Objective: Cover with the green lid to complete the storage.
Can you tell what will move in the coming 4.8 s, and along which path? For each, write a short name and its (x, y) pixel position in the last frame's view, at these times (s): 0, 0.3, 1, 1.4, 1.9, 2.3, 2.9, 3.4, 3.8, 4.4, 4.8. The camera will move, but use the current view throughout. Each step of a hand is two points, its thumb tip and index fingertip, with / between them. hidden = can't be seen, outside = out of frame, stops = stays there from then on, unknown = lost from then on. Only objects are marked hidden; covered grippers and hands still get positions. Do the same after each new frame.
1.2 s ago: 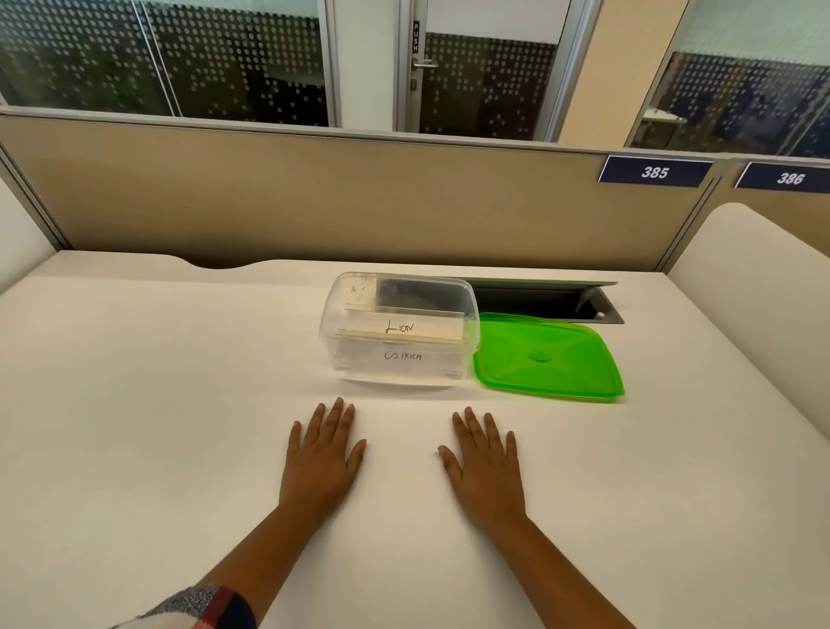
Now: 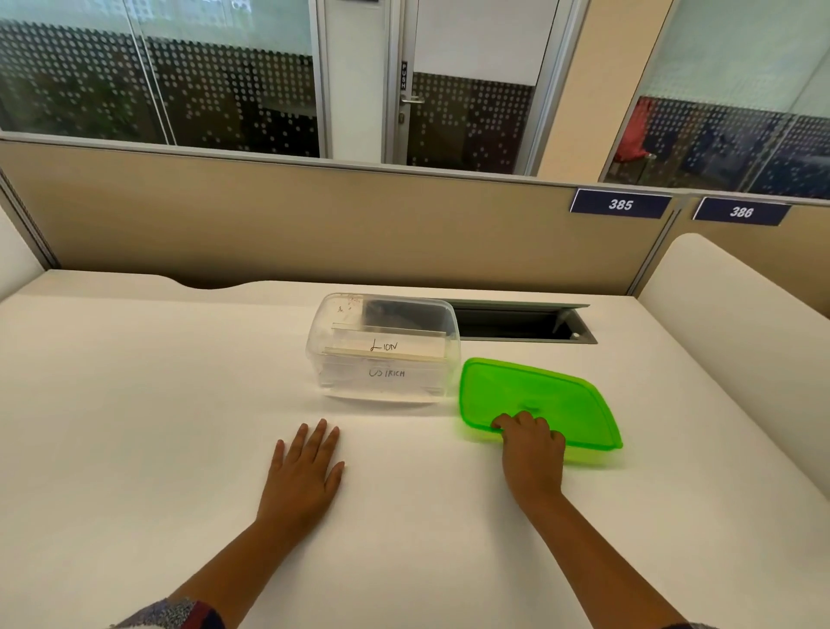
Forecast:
green plastic lid: (536, 405) (533, 429) (445, 450) (392, 408) (397, 365) (393, 324) (387, 329) (387, 334) stops
left hand: (340, 465)/(333, 421) (374, 461)/(350, 400) (378, 428)/(369, 425) (313, 391)/(308, 384) (310, 323)/(309, 319) (318, 285)/(312, 287) (322, 299)/(317, 298) (327, 294)/(313, 309) (324, 293)/(321, 320) (321, 287)/(316, 308) (317, 286)/(313, 295)
right hand: (514, 461)/(499, 445) (489, 420)/(463, 399) (414, 408)/(404, 398) (468, 378)/(469, 364) (476, 307)/(467, 310) (457, 284)/(462, 286) (447, 294)/(454, 301) (450, 299)/(454, 325) (449, 301)/(450, 327) stops

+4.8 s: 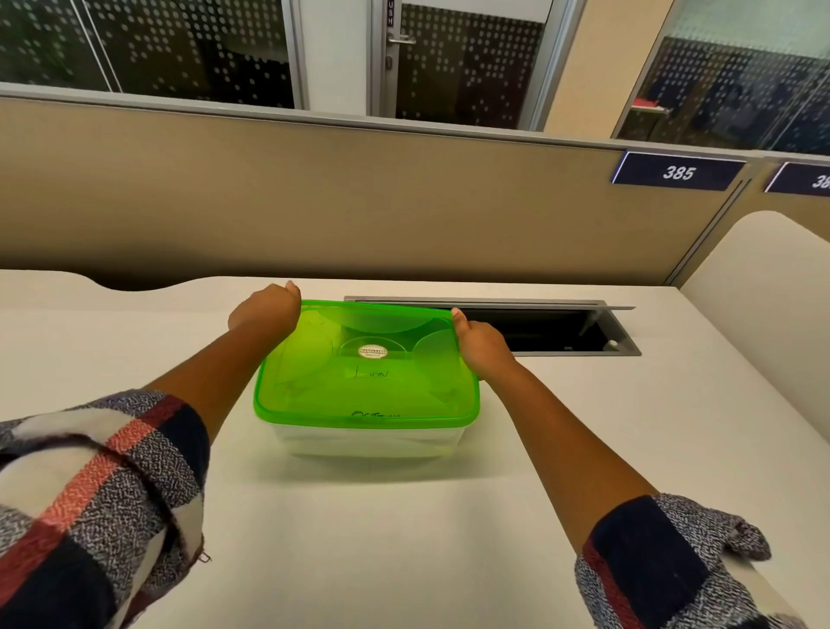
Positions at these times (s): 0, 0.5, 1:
left hand: (275, 290)/(273, 300) (284, 292)/(285, 320) (284, 286)/(272, 323)

